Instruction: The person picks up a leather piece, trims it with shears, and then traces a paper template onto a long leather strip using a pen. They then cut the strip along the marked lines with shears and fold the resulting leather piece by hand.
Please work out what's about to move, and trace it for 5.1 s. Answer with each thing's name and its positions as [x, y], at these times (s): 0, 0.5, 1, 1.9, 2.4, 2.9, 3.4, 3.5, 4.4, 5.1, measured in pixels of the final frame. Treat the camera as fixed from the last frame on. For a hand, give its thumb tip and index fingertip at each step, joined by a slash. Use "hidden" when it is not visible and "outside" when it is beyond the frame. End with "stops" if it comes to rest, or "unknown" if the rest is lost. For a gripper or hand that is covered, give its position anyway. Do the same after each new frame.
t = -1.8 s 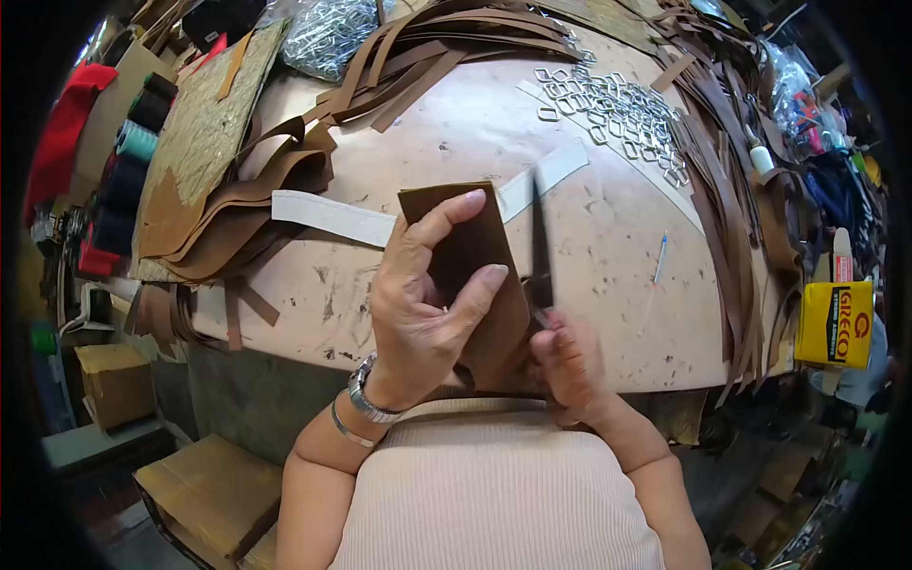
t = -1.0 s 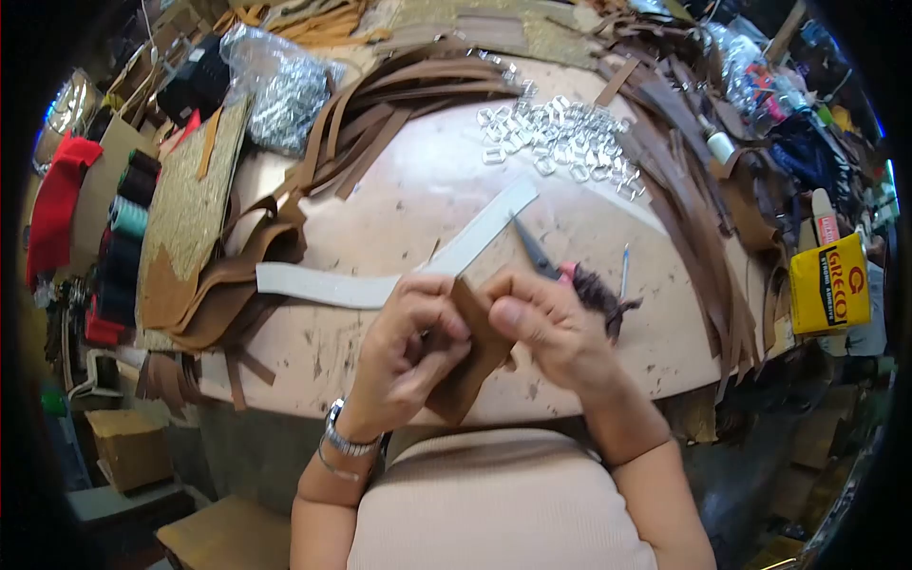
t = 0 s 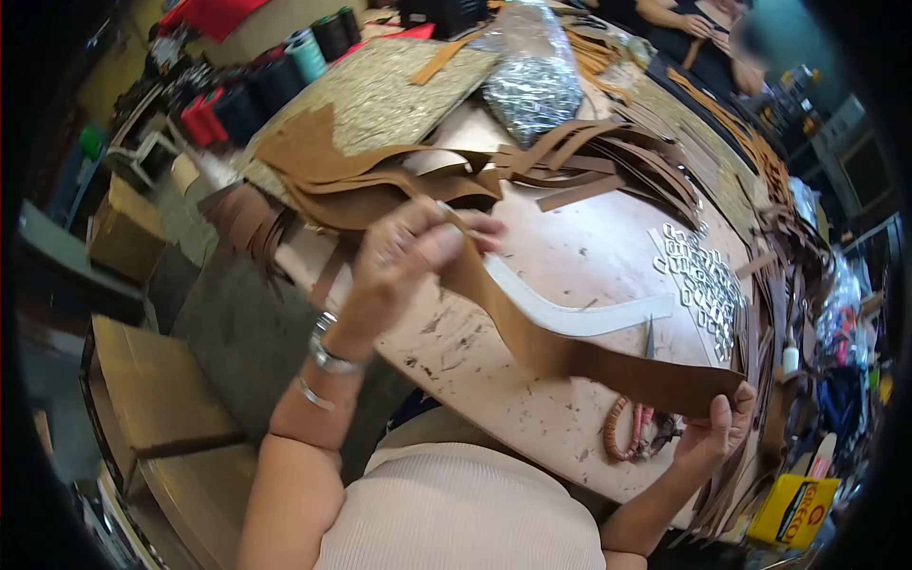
shears with pink wrapped handles: [643, 408] [643, 408] [643, 408] [643, 408] [643, 408] [643, 408] [662, 390] [677, 386] [676, 378] [676, 378]
curved brown leather strip: [549, 351] [359, 162] [394, 184] stops
curved brown leather strip: hidden hidden hidden [787, 412] [787, 412] [787, 437] [790, 451] [793, 470] [596, 440] [549, 411]
thin clear pen with blue tip: [687, 408] [687, 408] [687, 408] [687, 408] [687, 408] [687, 408] [690, 417] [691, 430] [722, 450] [721, 468]
left hand: [451, 228]/[458, 242] [184, 77]/[186, 69] [321, 158]/[323, 135] [539, 360]/[559, 331] [538, 360]/[561, 329] [543, 359]/[568, 323] [631, 444]/[665, 416] [649, 436]/[684, 408] [494, 377]/[484, 370] [522, 448]/[558, 412]
right hand: [719, 400]/[730, 385] [514, 175]/[526, 147] [576, 314]/[576, 298] [808, 415]/[810, 410] [767, 415]/[782, 410] [766, 418]/[776, 418] [816, 457]/[819, 454] [832, 476]/[835, 470] [674, 456]/[679, 434] [722, 461]/[731, 444]

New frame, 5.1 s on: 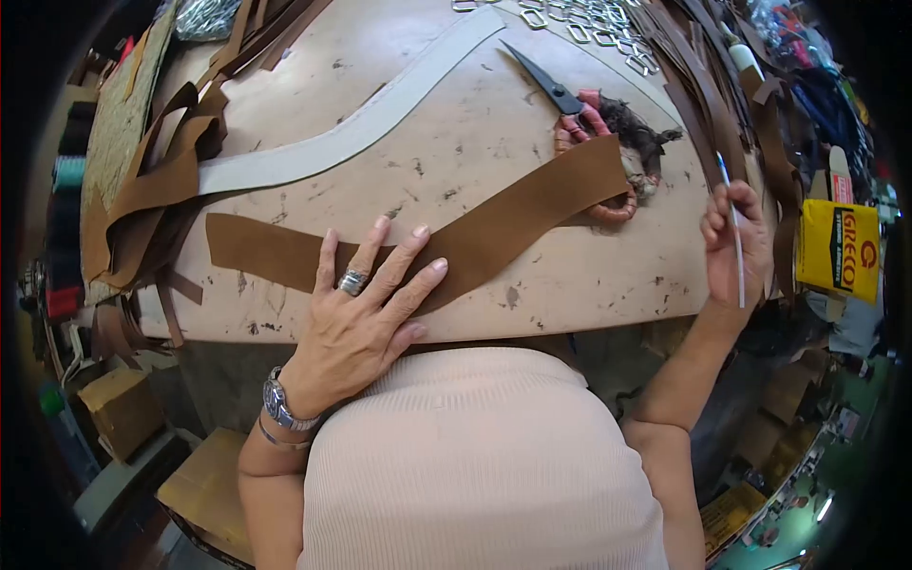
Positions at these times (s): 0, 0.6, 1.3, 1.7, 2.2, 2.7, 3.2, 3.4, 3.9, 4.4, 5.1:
shears with pink wrapped handles: [584, 118] [601, 122] [650, 107] stops
curved white paper template: [346, 140] [346, 140] [352, 170] [353, 172] [441, 244] [443, 238] [424, 251] [409, 255] [395, 258] [392, 258] [436, 242]
thin clear pen with blue tip: [735, 231] [653, 174] [605, 189] [593, 197] [678, 176] [639, 172] [629, 167] [621, 192] [631, 176] [631, 178] [637, 168]
left hand: [421, 338]/[432, 267] [417, 313]/[446, 257] [340, 204]/[345, 157] [337, 199]/[345, 153] [408, 294]/[427, 241] [427, 279]/[445, 240] [364, 280]/[373, 244] [285, 275]/[281, 246] [254, 268]/[209, 234] [244, 265]/[192, 229] [240, 268]/[219, 239]
right hand: [731, 215]/[731, 186] [634, 179]/[649, 140] [584, 189]/[585, 162] [578, 191]/[575, 169] [638, 155]/[645, 133] [614, 162]/[619, 137] [607, 169]/[611, 136] [602, 166]/[603, 140] [609, 163]/[607, 131] [611, 159]/[608, 132] [609, 170]/[615, 139]

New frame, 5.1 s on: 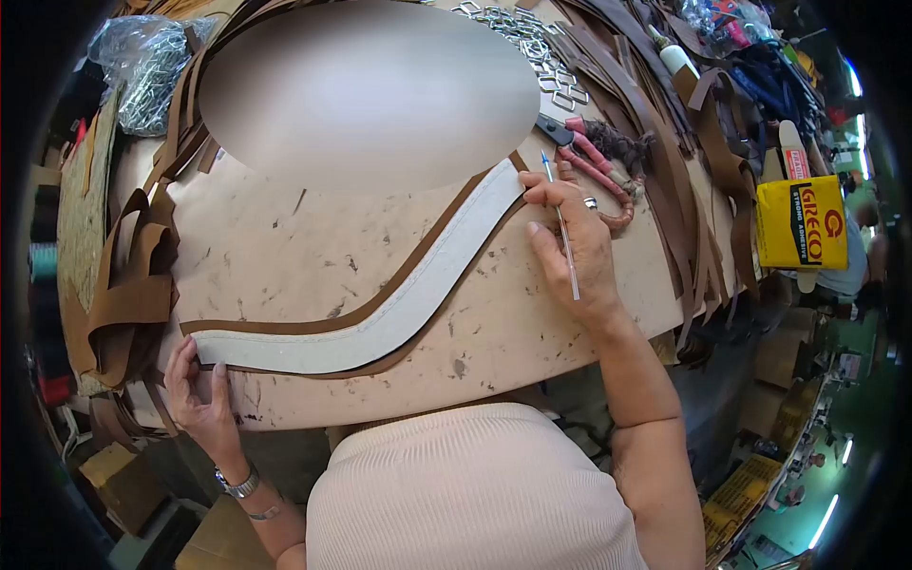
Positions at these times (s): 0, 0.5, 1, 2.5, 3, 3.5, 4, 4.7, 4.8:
curved white paper template: [376, 338] [371, 338] [393, 325] [369, 337] [392, 323] [398, 320] [373, 330] stops
thin clear pen with blue tip: [561, 227] [556, 227] [561, 233] [556, 229] [551, 236] [555, 239] [439, 355] [200, 312] [179, 313]
left hand: [216, 366]/[192, 342] [215, 366]/[192, 343] [221, 364]/[166, 342] [211, 365]/[195, 341] [217, 363]/[163, 342] [217, 363]/[166, 336] [215, 362]/[199, 343] [263, 387]/[231, 355] [263, 385]/[233, 355]
right hand: [536, 228]/[537, 198] [533, 228]/[533, 195] [538, 222]/[526, 196] [533, 230]/[532, 201] [531, 223]/[518, 201] [532, 223]/[522, 200] [430, 351]/[410, 347] [186, 315]/[195, 311] [167, 323]/[176, 318]

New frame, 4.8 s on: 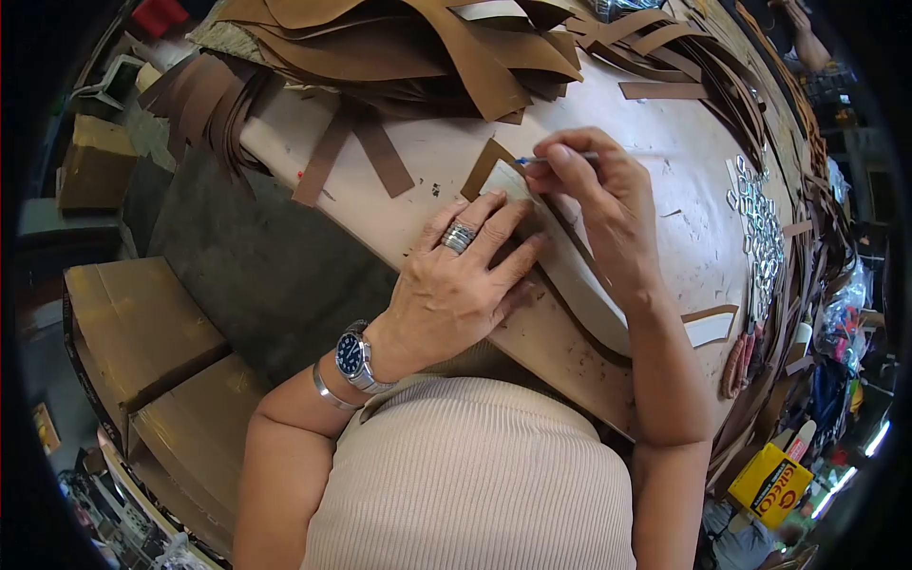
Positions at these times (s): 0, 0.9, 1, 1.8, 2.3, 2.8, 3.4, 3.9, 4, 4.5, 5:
thin clear pen with blue tip: [573, 160] [612, 259] [609, 262] [664, 256] [686, 378] [663, 407] [655, 408] [700, 361] [695, 350] [686, 354] [751, 366]
left hand: [522, 287]/[541, 240] [455, 240]/[511, 193] [451, 239]/[507, 190] [473, 236]/[526, 215] [537, 295]/[570, 283] [586, 360]/[615, 342] stops
right hand: [555, 148]/[537, 146] [552, 241]/[552, 231] [544, 244]/[543, 236] [630, 240]/[618, 222] [658, 351]/[656, 338] [634, 382]/[637, 375] [632, 380]/[636, 372] [674, 339]/[669, 333] [664, 335]/[660, 330] [660, 333]/[656, 327] [735, 336]/[731, 327]

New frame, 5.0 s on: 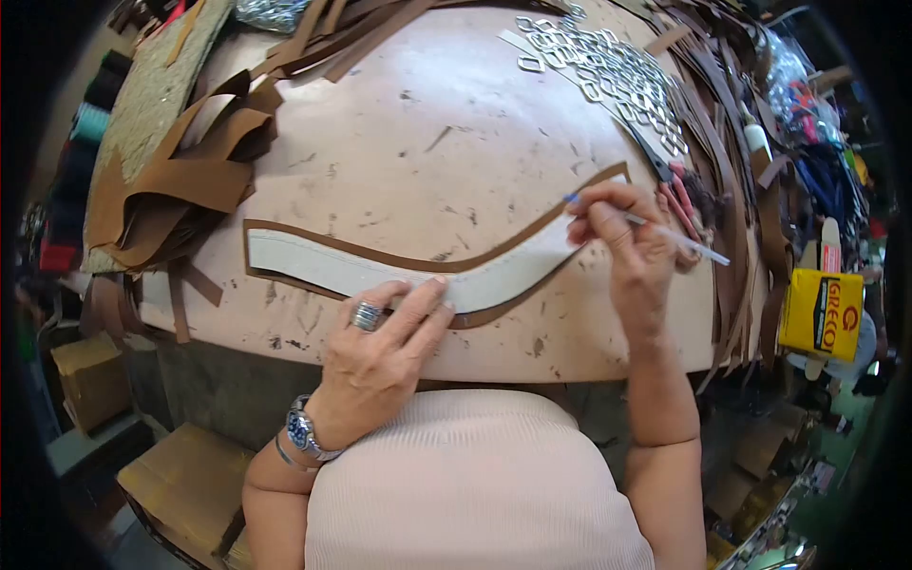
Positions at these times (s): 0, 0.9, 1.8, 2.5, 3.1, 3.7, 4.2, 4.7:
curved white paper template: [459, 292] [459, 292] [459, 292] [459, 292] [441, 255] [383, 185] stops
thin clear pen with blue tip: [650, 225] [675, 235] [692, 208] [664, 199] [688, 214] [633, 274] [628, 265] [628, 265]
left hand: [423, 339]/[440, 306] [567, 236]/[596, 214] [564, 240]/[600, 208] [569, 246]/[609, 208] [562, 239]/[576, 199] [413, 242]/[416, 221] [218, 263]/[214, 249] [245, 253]/[232, 227]
right hand: [596, 205]/[583, 199] [640, 228]/[629, 225] [662, 190]/[657, 182] [645, 188]/[643, 184] [660, 189]/[657, 185] [638, 284]/[640, 256] [651, 277]/[643, 245] [655, 258]/[647, 236]

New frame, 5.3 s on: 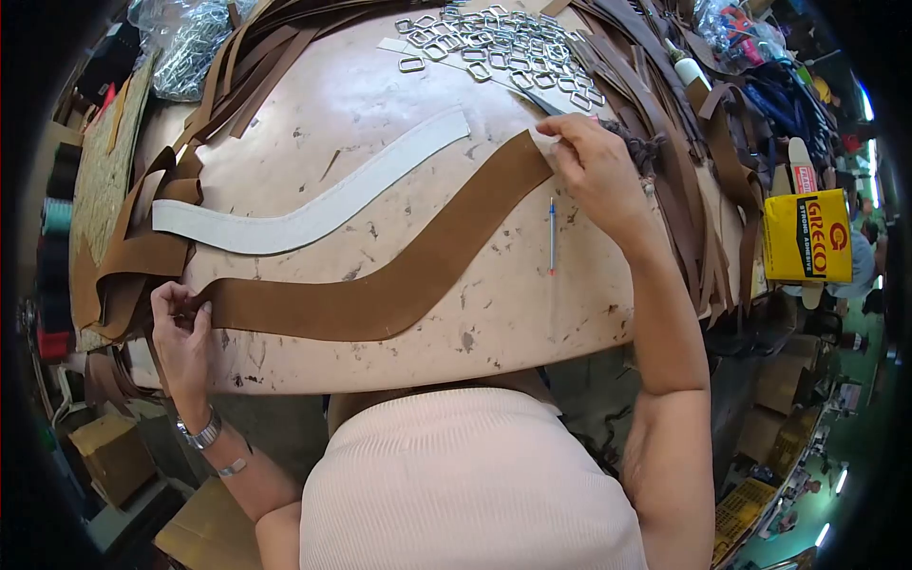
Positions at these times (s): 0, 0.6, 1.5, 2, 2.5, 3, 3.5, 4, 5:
curved brown leather strip: [385, 304] [384, 305] [249, 291] [248, 291] [248, 295] [227, 318] [329, 275] [323, 257] [335, 274]
left hand: [201, 304]/[186, 289] [198, 306]/[181, 278] [110, 363]/[81, 342] [116, 351]/[107, 335] [118, 348]/[107, 327] [95, 423]/[85, 415] [268, 266]/[247, 228] [248, 259]/[234, 249] [251, 284]/[236, 287]
right hand: [553, 144]/[546, 127] [535, 148]/[531, 124] [406, 95]/[385, 79] [341, 114]/[323, 107] [352, 116]/[340, 124] [324, 112]/[298, 112] [277, 201]/[286, 160] [333, 311]/[351, 285] [352, 306]/[373, 299]

